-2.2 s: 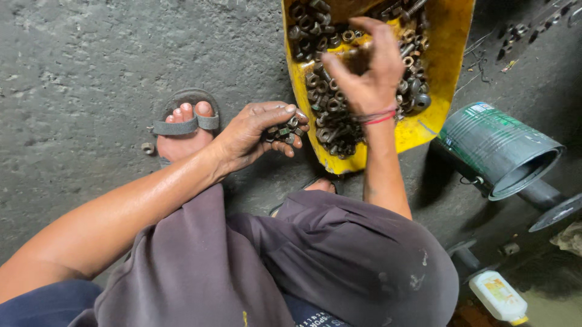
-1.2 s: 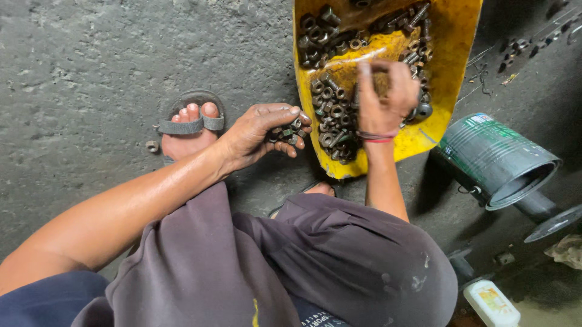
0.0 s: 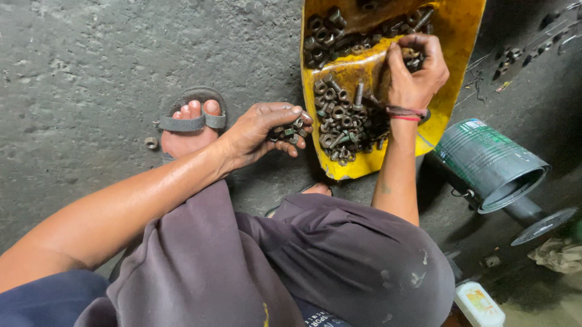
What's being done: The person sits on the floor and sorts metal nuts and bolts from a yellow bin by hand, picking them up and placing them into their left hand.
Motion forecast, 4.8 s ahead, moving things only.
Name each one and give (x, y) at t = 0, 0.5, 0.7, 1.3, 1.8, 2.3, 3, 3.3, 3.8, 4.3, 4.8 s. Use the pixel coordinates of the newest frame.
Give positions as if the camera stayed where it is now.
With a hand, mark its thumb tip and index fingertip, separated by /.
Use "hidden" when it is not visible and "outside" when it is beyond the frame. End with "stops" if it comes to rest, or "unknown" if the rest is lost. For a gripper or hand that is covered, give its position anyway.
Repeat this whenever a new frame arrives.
handful of small metal nuts: (289, 131) (289, 132) (286, 132) (288, 131) (282, 135) (283, 138) (282, 136) (283, 137) (279, 139) (279, 137) (277, 133)
small steel hex nut: hidden hidden (375, 37) (383, 68) (291, 135) hidden hidden hidden hidden hidden hidden
right hand: (398, 45)/(407, 44) (376, 41)/(392, 38) (376, 41)/(390, 34) (390, 70)/(387, 61) (306, 144)/(314, 132) (329, 61)/(347, 50) (363, 53)/(376, 42) (345, 51)/(360, 44) (349, 74)/(360, 72) (409, 44)/(426, 40) (371, 50)/(384, 41)

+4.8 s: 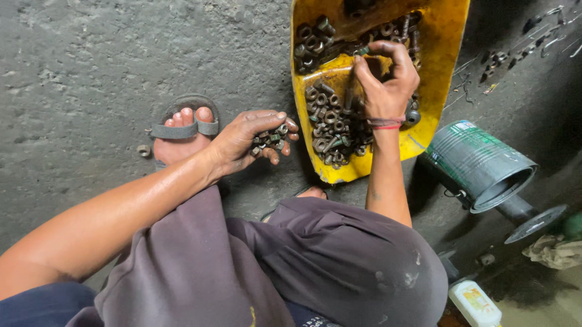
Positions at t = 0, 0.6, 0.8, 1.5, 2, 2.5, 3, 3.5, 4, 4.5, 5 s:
yellow plastic bin: (377, 74) (377, 74) (378, 71) (423, 64) (423, 64) (417, 58) (381, 44) stops
handful of small metal nuts: (270, 138) (250, 137) (251, 137) (259, 127) (261, 130) (256, 121) (236, 128) (246, 128) (242, 129) (243, 127) (248, 125)
clump of large nuts and bolts: hidden hidden hidden hidden hidden (309, 44) (309, 44) (309, 44) (307, 46) (402, 69) hidden
left hand: (281, 114)/(293, 127) (258, 114)/(270, 125) (255, 112)/(268, 124) (261, 102)/(277, 112) (264, 107)/(278, 116) (258, 98)/(271, 106) (237, 104)/(254, 111) (247, 104)/(264, 113) (244, 106)/(260, 113) (245, 104)/(261, 111) (249, 103)/(267, 111)
right hand: (360, 56)/(373, 47) (295, 155)/(317, 148) (314, 139)/(343, 130) (297, 125)/(307, 121) (317, 105)/(342, 99) (329, 100)/(340, 89) (330, 85)/(349, 73) (295, 58)/(329, 24) (295, 49)/(323, 20) (378, 62)/(403, 52) (306, 55)/(317, 41)

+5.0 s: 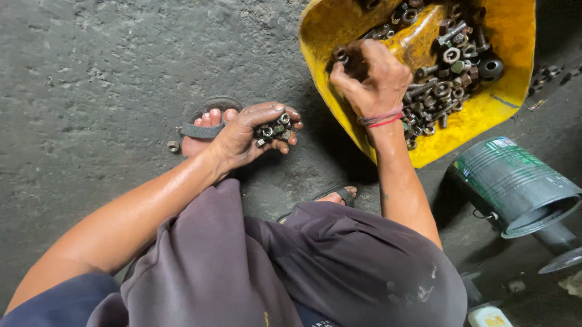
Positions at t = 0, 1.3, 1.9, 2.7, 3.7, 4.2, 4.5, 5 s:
handful of small metal nuts: (274, 129) (283, 132) (284, 130) (284, 129) (288, 127) (289, 129) (291, 132) (297, 139)
small greenish hex nut: hidden hidden hidden hidden hidden (383, 51) (338, 129) (319, 132)
left hand: (277, 108)/(294, 116) (290, 108)/(304, 117) (290, 108)/(305, 117) (290, 107)/(305, 115) (294, 106)/(310, 113) (296, 107)/(312, 114) (296, 108)/(311, 118) (307, 118)/(318, 128)
right hand: (338, 62)/(351, 49) (377, 65)/(412, 43) (383, 75)/(413, 56) (353, 57)/(380, 30) (362, 48)/(385, 30) (380, 56)/(391, 46) (336, 134)/(345, 122) (335, 129)/(337, 124)

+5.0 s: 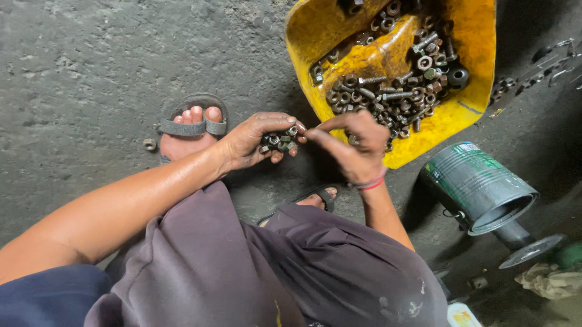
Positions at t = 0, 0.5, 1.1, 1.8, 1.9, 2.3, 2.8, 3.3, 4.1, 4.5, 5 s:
handful of small metal nuts: (279, 140) (272, 139) (273, 137) (270, 137) (272, 137) (271, 138) (269, 139) (270, 139) (268, 135) (274, 133) (275, 139)
small steel hex nut: hidden hidden hidden (358, 63) (366, 67) (372, 72) hidden hidden hidden hidden hidden
shiny silver hex nut: hidden hidden hidden hidden (319, 76) (319, 76) (318, 68) (350, 70) (354, 72) (283, 134) hidden
left hand: (289, 119)/(299, 130) (282, 117)/(294, 128) (282, 115)/(293, 125) (281, 115)/(292, 125) (282, 117)/(292, 126) (281, 117)/(292, 126) (280, 117)/(292, 127) (280, 117)/(291, 127) (278, 112)/(291, 123) (284, 110)/(296, 120) (285, 117)/(296, 127)
right hand: (317, 130)/(319, 125) (335, 66)/(347, 58) (329, 65)/(344, 53) (353, 67)/(361, 59) (371, 66)/(374, 60) (382, 64)/(375, 62) (317, 74)/(328, 65) (356, 72)/(360, 71) (351, 82)/(359, 67) (285, 147)/(289, 134) (358, 41)/(372, 29)

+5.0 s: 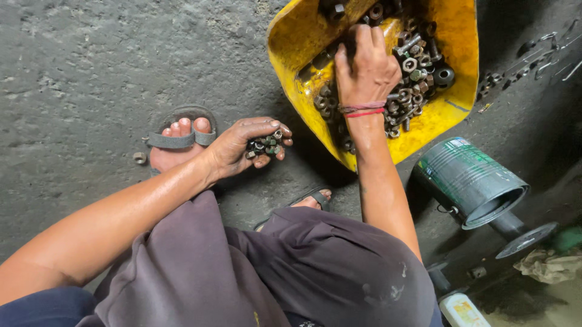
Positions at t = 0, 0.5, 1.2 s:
right hand: (343, 45)/(355, 33) (359, 38)/(380, 15) (371, 30)/(381, 17)

